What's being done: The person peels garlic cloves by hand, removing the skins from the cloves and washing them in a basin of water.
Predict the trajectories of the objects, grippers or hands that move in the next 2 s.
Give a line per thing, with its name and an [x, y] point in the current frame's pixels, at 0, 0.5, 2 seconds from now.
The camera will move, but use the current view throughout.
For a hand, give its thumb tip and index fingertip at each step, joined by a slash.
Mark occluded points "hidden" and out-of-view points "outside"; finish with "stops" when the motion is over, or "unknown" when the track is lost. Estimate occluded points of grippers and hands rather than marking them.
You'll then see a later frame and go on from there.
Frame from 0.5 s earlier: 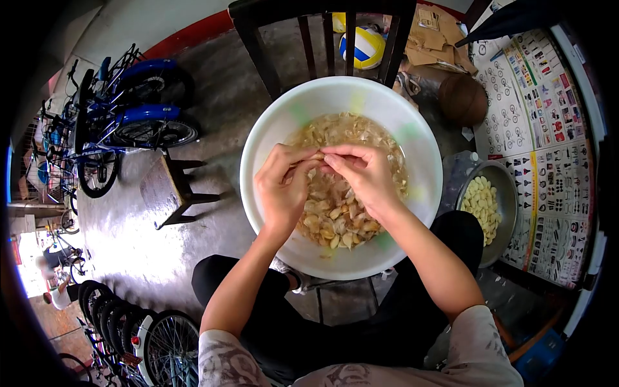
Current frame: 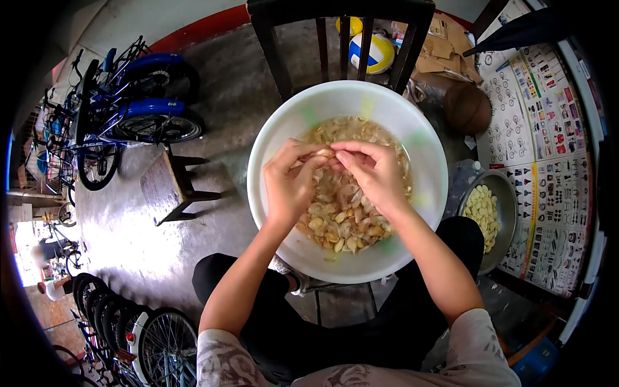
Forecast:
garlic clove: [325, 154] [326, 170] [328, 156]
left hand: [317, 159]/[321, 147] [323, 165]/[328, 158] [314, 153]/[321, 147]
right hand: [339, 154]/[331, 148] [337, 170]/[338, 161] [338, 156]/[332, 150]

